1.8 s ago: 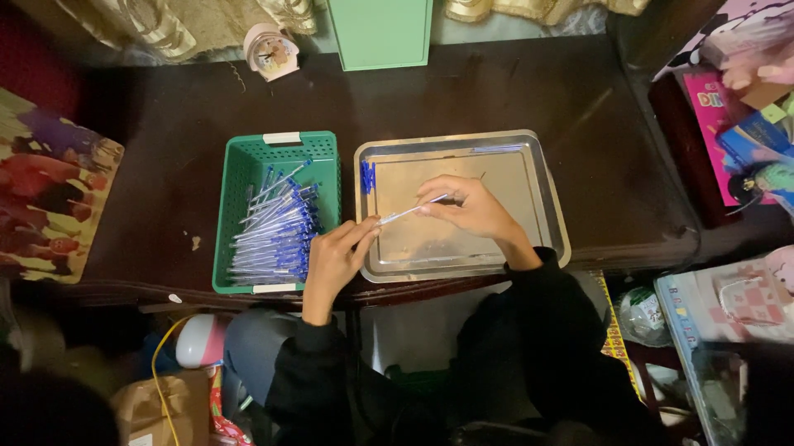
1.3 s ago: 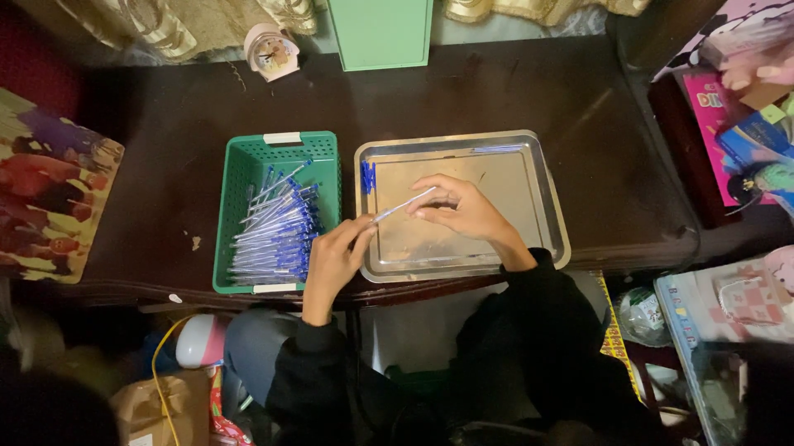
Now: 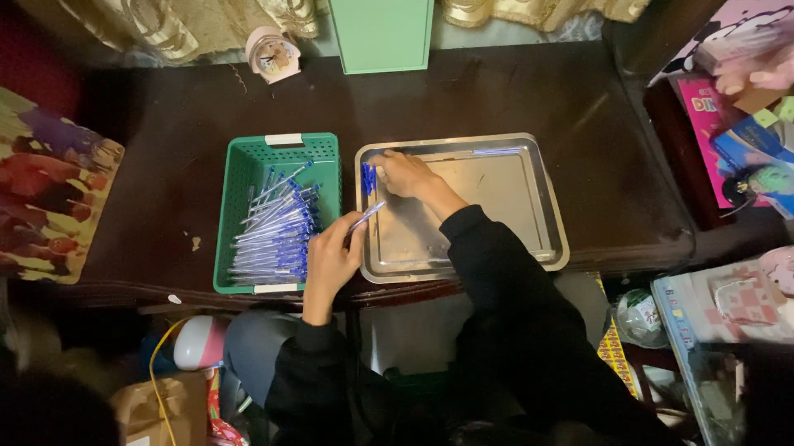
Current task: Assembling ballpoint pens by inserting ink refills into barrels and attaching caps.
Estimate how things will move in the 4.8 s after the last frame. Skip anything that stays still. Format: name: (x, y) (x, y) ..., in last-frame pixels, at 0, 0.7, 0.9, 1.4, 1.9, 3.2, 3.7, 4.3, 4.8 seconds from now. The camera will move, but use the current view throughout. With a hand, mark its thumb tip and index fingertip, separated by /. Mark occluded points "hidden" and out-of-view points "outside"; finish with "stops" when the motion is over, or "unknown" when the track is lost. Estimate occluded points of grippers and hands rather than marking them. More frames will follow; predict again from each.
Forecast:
clear pen barrel: (367, 216) (367, 216) (368, 217) (372, 219) (381, 222) (382, 227) (383, 228) (323, 221) hidden
blue pen cap: (373, 177) (381, 178) (389, 183) (412, 197) (412, 211) (404, 222) (401, 224) (347, 209) hidden
left hand: (362, 222)/(365, 214) (362, 223)/(365, 215) (362, 223)/(363, 216) (367, 226)/(371, 220) (374, 230)/(379, 222) (379, 231)/(383, 227) (381, 232)/(383, 229) (322, 229)/(324, 220) (276, 245)/(280, 242)
right hand: (388, 179)/(372, 167) (392, 179)/(379, 172) (398, 181)/(392, 182) (423, 196)/(414, 195) (423, 209)/(405, 207) (421, 219)/(396, 213) (418, 225)/(390, 215) (446, 196)/(438, 186) (490, 168)/(485, 157)

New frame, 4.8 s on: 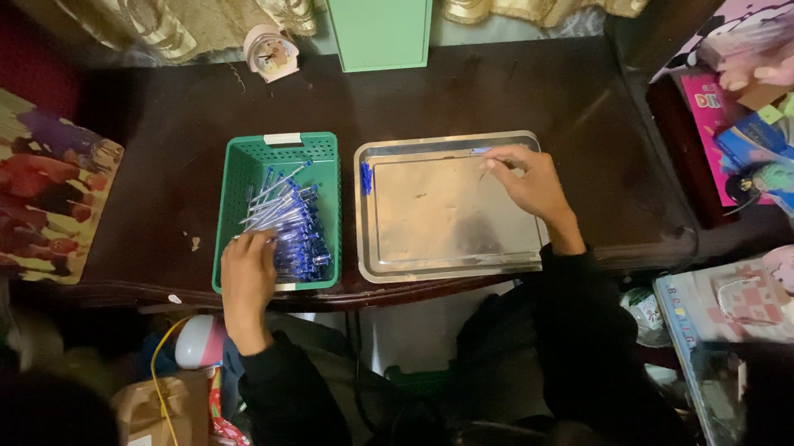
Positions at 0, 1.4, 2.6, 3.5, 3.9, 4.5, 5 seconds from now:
clear pen barrel: hidden hidden (528, 251) (373, 209) stops
left hand: (273, 243)/(277, 239) (505, 255)/(511, 243) (507, 254)/(515, 245) (367, 216)/(373, 205) stops
right hand: (487, 165)/(482, 154) (512, 152)/(504, 145) (510, 157)/(504, 150) (435, 202)/(422, 198) (409, 219)/(400, 217) (427, 265)/(423, 255) (425, 262)/(423, 257)

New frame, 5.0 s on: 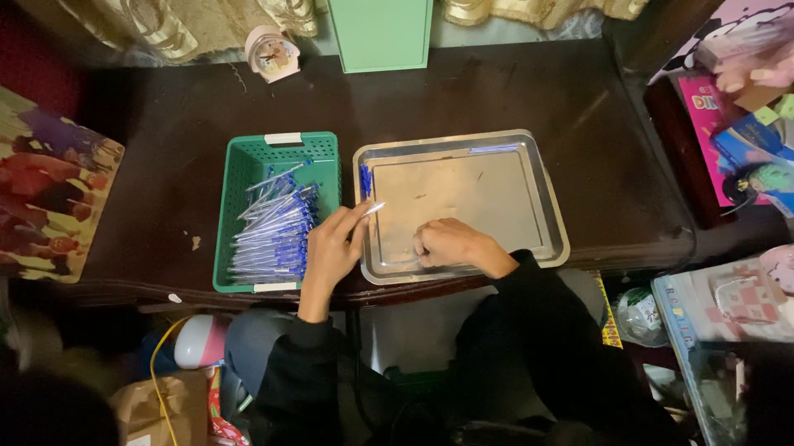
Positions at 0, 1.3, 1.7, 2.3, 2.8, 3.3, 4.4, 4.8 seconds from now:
clear pen barrel: (371, 209) (388, 220) (388, 215) stops
blue ink refill: hidden hidden hidden hidden (495, 148) (495, 150) (447, 180) (442, 189)
left hand: (365, 218)/(372, 206) (379, 229)/(389, 217) (377, 228)/(387, 215) (378, 226)/(384, 213) stops
right hand: (425, 262)/(424, 256) (411, 216)/(403, 207) (412, 211)/(403, 193) (479, 158)/(472, 147) (500, 153)/(495, 147) (498, 154)/(493, 151) (456, 180)/(447, 173) (445, 192)/(439, 186)

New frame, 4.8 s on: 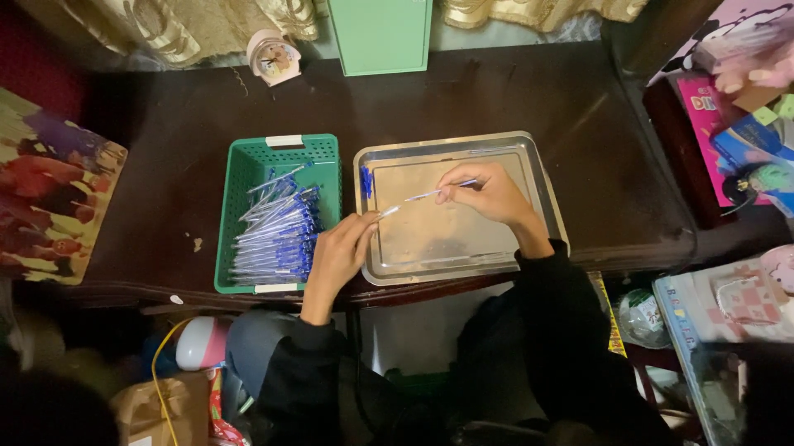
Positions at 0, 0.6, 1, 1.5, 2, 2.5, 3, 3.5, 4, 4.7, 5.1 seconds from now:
clear pen barrel: (383, 214) (381, 217) (381, 220) (382, 219) (374, 215) (368, 211) (363, 208) (361, 208) (365, 209) (378, 217) (379, 219)
blue ink refill: (440, 191) (427, 198) (413, 206) (390, 216) hidden hidden hidden hidden hidden hidden hidden
blue pen cap: (370, 182) (370, 182) (370, 182) (370, 182) (370, 182) (370, 182) (367, 183) (376, 185) (395, 195) (406, 205) (404, 210)
left hand: (376, 224)/(382, 215) (376, 225)/(382, 216) (377, 228)/(383, 218) (377, 228)/(383, 217) (371, 224)/(376, 213) (364, 221)/(368, 211) (357, 220)/(362, 206) (356, 218)/(361, 205) (357, 220)/(363, 207) (371, 226)/(376, 219) (370, 225)/(376, 220)
right hand: (443, 194)/(437, 188) (434, 205)/(424, 195) (420, 212)/(408, 200) (415, 218)/(402, 190) (416, 206)/(405, 193) (399, 192)/(391, 188) (385, 189)/(372, 182) (384, 189)/(377, 188) (423, 200)/(406, 192) (420, 204)/(402, 203) (423, 205)/(401, 207)

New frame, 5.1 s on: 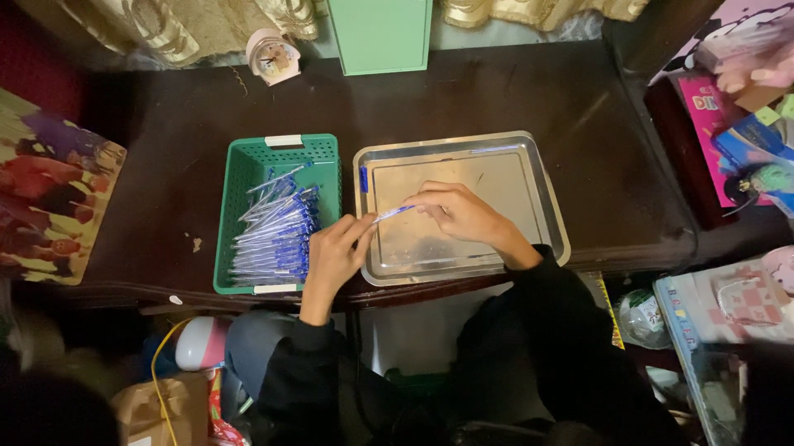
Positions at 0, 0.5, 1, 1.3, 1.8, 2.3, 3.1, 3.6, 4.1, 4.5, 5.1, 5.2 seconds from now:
clear pen barrel: (380, 218) (379, 220) (379, 221) (379, 221) (339, 210) hidden hidden hidden hidden hidden hidden hidden
blue pen cap: (404, 208) (398, 214) (395, 216) (396, 217) (359, 202) hidden hidden hidden hidden hidden hidden hidden
left hand: (371, 223)/(376, 218) (374, 223)/(380, 216) (374, 224)/(381, 216) (375, 223)/(380, 215) (332, 219)/(337, 210) (273, 240)/(282, 236) (263, 255)/(277, 236) (461, 248)/(480, 240) (523, 252)/(528, 238) (528, 249)/(533, 247) (529, 248)/(526, 250) (520, 248)/(516, 254)
right hand: (424, 204)/(402, 206) (414, 213)/(400, 212) (406, 221)/(391, 210) (406, 222)/(390, 210) (426, 204)/(414, 190) (497, 151)/(497, 139) (518, 146)/(517, 136) (516, 150)/(512, 140) stops

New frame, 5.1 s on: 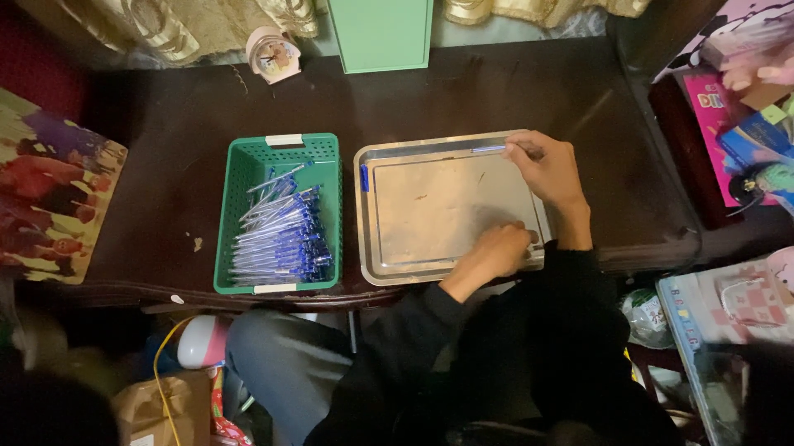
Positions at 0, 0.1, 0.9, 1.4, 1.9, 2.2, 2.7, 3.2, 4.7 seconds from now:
clear pen barrel: (533, 248) (530, 246) (391, 224) (361, 217) (358, 216) (358, 216) (359, 215) (365, 213) (379, 215)
left hand: (526, 247)/(524, 249) (517, 247)/(513, 253) (384, 233)/(395, 222) (359, 224)/(360, 214) (354, 223)/(356, 213) (355, 222)/(357, 215) (355, 221)/(357, 212) (361, 222)/(361, 211) (366, 227)/(373, 212)
right hand: (507, 149)/(505, 141) (508, 150)/(505, 142) (460, 183)/(451, 177) (393, 240)/(386, 239) (382, 241)/(369, 230) (379, 240)/(378, 238) (387, 238)/(385, 237) (397, 204)/(390, 200) (400, 207)/(389, 189)

